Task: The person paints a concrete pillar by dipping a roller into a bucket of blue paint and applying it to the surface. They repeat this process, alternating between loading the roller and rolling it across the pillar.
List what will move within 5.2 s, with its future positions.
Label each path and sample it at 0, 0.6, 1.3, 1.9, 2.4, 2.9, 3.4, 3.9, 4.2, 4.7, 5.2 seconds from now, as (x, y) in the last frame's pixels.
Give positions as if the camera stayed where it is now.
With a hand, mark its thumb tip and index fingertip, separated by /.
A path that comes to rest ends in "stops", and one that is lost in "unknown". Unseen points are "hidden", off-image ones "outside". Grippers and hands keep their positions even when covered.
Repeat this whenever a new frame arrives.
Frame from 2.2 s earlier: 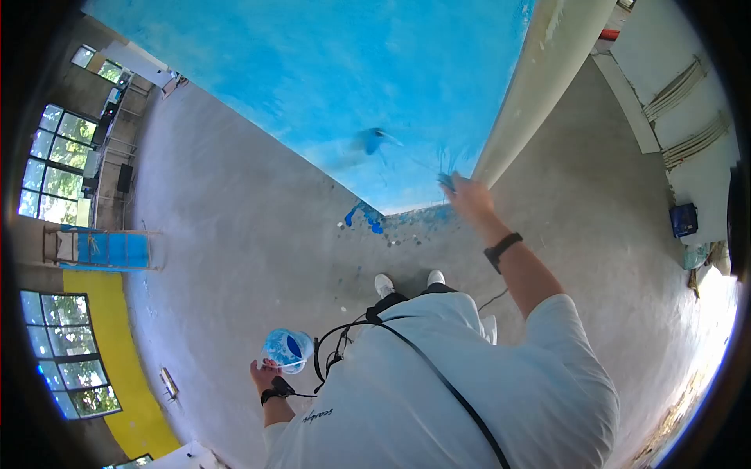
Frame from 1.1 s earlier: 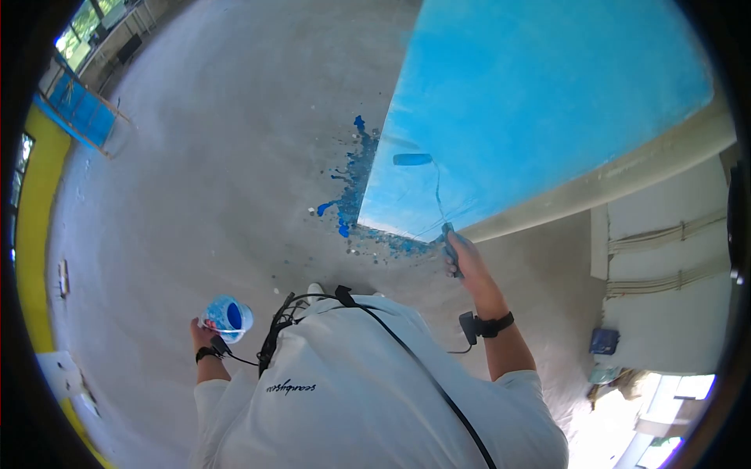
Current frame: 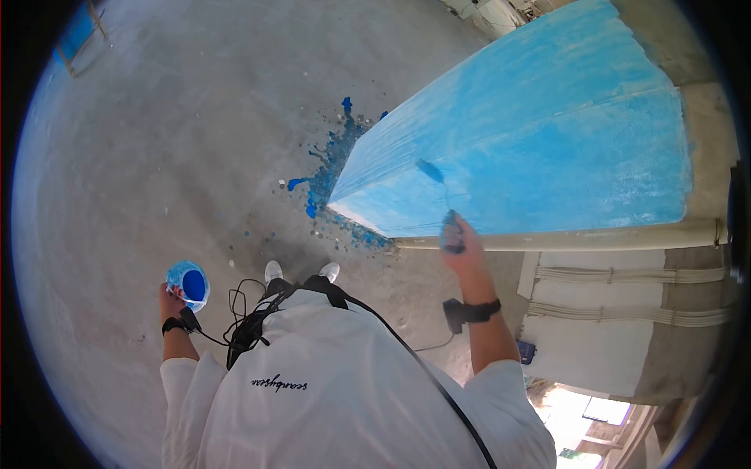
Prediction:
small blue paint roller: (447, 199) (446, 208) (467, 224) (485, 258) (466, 276) (438, 288) (416, 290) (421, 305) (419, 307) (417, 313) (421, 298)
small bucket of blue paint: (188, 286) (185, 281) (194, 286) (232, 272) (338, 264) (418, 291) (417, 299) (402, 295) (395, 292) (384, 295) (375, 268)
left hand: (163, 281)/(171, 284) (163, 274)/(170, 278) (169, 273)/(175, 280) (204, 256)/(211, 261) (317, 243)/(324, 249) (422, 272)/(419, 277) (429, 288)/(421, 297) (428, 280)/(412, 290) (427, 277)/(407, 289) (422, 281)/(402, 286) (403, 250)/(388, 260)
right hand: (456, 214)/(453, 218) (455, 227)/(453, 234) (470, 249)/(461, 256) (473, 293)/(468, 295) (464, 308)/(466, 304) (460, 312)/(460, 300) (420, 298)/(423, 295) (443, 316)/(434, 325) (442, 320)/(429, 328) (441, 327)/(428, 336) (445, 324)/(433, 331)

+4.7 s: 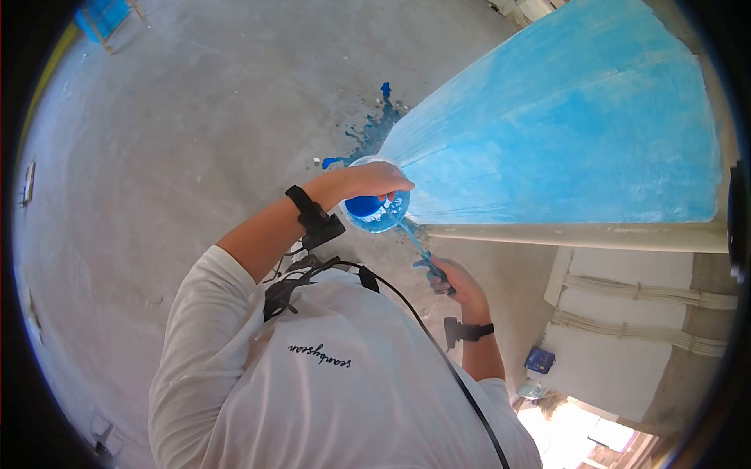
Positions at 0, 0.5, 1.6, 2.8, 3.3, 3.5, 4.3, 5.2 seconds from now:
small blue paint roller: (412, 237) (417, 223) (514, 207) (529, 224) (493, 217) (533, 236) (521, 231) (505, 268)
small bucket of blue paint: (374, 199) (372, 180) (219, 235) (222, 241) (232, 260) (235, 264) (235, 255) (264, 234)
left hand: (412, 187)/(394, 196) (399, 165)/(386, 176) (197, 219)/(200, 228) (177, 233)/(188, 242) (185, 247)/(199, 258) (187, 255)/(200, 266) (194, 245)/(205, 254) (260, 211)/(260, 219)
right hand: (435, 256)/(422, 265) (440, 253)/(427, 261) (513, 236)/(509, 234) (526, 253)/(523, 251) (492, 230)/(490, 232) (533, 259)/(530, 259) (523, 250)/(520, 250) (495, 294)/(491, 294)

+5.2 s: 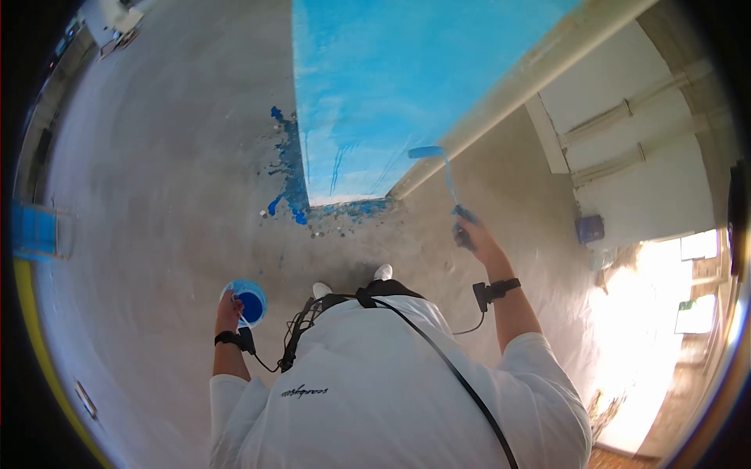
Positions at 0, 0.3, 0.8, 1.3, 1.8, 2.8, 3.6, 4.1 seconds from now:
small blue paint roller: (449, 183) (446, 196) (427, 189) (421, 192) (453, 205) (441, 202) (454, 193) (450, 162)
small bucket of blue paint: (245, 304) (272, 244) (387, 191) (426, 188) (428, 186) (401, 186) (379, 189) (308, 194)
left hand: (228, 289)/(234, 295) (257, 245)/(260, 243) (372, 172)/(373, 181) (425, 180)/(421, 190) (427, 170)/(423, 182) (423, 158)/(409, 173) (390, 160)/(382, 174) (292, 178)/(294, 184)
right hand: (458, 215)/(455, 217) (454, 231)/(457, 229) (457, 214)/(455, 209) (436, 208)/(434, 209) (476, 215)/(476, 225) (472, 212)/(459, 224) (477, 211)/(471, 217) (453, 183)/(454, 185)

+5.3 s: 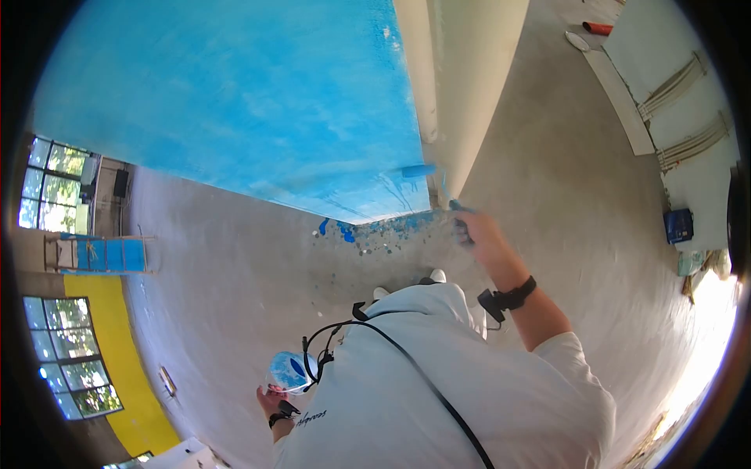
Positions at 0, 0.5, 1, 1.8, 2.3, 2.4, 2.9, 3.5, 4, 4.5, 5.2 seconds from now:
small blue paint roller: (444, 188) (428, 198) (391, 206) (384, 221) (406, 237) (406, 226) (304, 210) (412, 182) (316, 215) (292, 194) (285, 193)
small bucket of blue paint: (293, 371) (298, 389) (293, 369) (284, 363) (290, 357) (289, 356) (294, 365) (281, 383) (280, 390) (260, 369) (251, 345)
left hand: (257, 386)/(268, 388) (261, 403)/(272, 405) (267, 383)/(276, 384) (268, 370)/(274, 370) (275, 361)/(281, 362) (275, 362)/(282, 362) (277, 371)/(283, 371) (255, 394)/(264, 395) (254, 397)/(263, 397) (242, 376)/(250, 375) (232, 347)/(237, 350)
right hand: (453, 213)/(453, 213) (440, 213)/(442, 216) (405, 225)/(408, 228) (395, 230)/(399, 233) (432, 295)/(441, 276) (435, 288)/(446, 273) (343, 240)/(348, 226) (430, 230)/(439, 225) (347, 253)/(359, 256) (312, 240)/(327, 233) (305, 232)/(322, 228)

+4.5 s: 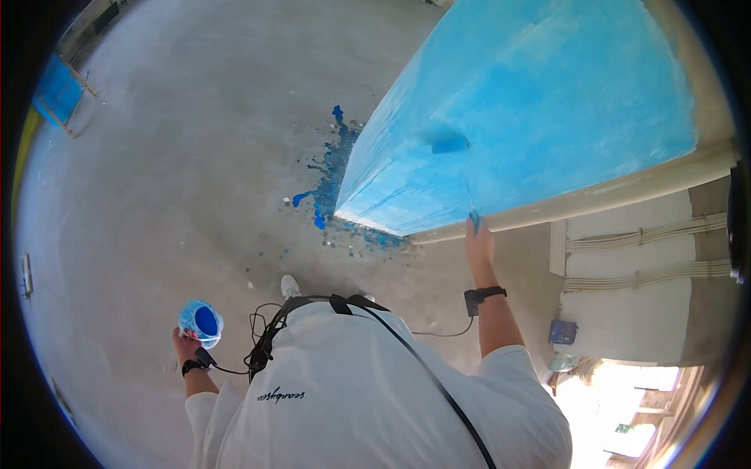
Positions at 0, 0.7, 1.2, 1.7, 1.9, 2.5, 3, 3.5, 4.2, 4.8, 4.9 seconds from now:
small blue paint roller: (469, 179) (458, 173) (467, 196) (454, 145) (449, 151) (453, 169) (517, 152) (520, 116) (492, 148) (468, 207) (461, 232)
small bucket of blue paint: (201, 324) (204, 288) (204, 294) (209, 326) (214, 331) (199, 276) (204, 276) (191, 265) (197, 275) (220, 275) (231, 270)
left hand: (173, 326)/(184, 328) (175, 282)/(182, 288) (168, 293)/(178, 298) (165, 325)/(177, 332) (167, 325)/(180, 333) (172, 275)/(178, 280) (181, 260)/(189, 265) (168, 258)/(177, 263) (175, 264)/(183, 269) (199, 254)/(206, 259) (210, 250)/(216, 256)
right hand: (469, 220)/(474, 221) (467, 211)/(476, 215) (472, 231)/(475, 234) (464, 190)/(467, 192) (457, 196)/(461, 199) (450, 210)/(454, 212) (512, 204)/(500, 209) (493, 159)/(477, 168) (469, 190)/(457, 197) (467, 254)/(472, 253) (463, 279)/(469, 275)

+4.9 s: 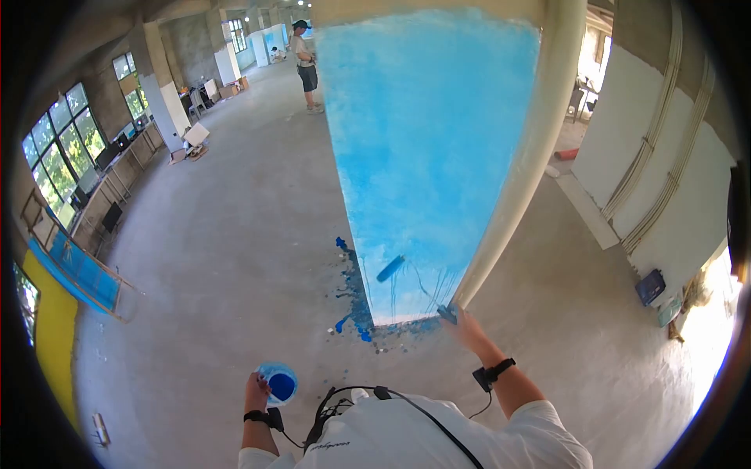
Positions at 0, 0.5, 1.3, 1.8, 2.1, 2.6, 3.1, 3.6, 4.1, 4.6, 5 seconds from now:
small blue paint roller: (420, 284) (440, 336) (451, 355) (475, 379) (481, 379) (469, 374) (443, 370) (405, 351) (402, 280) (381, 277) (386, 254)
small bucket of blue paint: (276, 383) (366, 347) (450, 355) (465, 362) (470, 357) (456, 352) (419, 350) (361, 336) (303, 331) (271, 404) (293, 444)
left hand: (255, 372)/(261, 376) (339, 336)/(344, 339) (448, 353)/(443, 359) (459, 356)/(455, 361) (464, 352)/(457, 357) (450, 345)/(443, 350) (414, 344)/(412, 350) (367, 322)/(364, 332) (303, 321)/(307, 329) (261, 397)/(268, 401) (272, 440)/(281, 444)
right hand: (442, 318)/(452, 312) (468, 361)/(472, 355) (463, 378)/(462, 374) (494, 387)/(497, 399) (503, 388)/(507, 398) (489, 383)/(485, 392) (465, 379)/(464, 389) (434, 361)/(431, 371) (424, 300)/(423, 305) (389, 282)/(390, 282) (407, 256)/(401, 259)

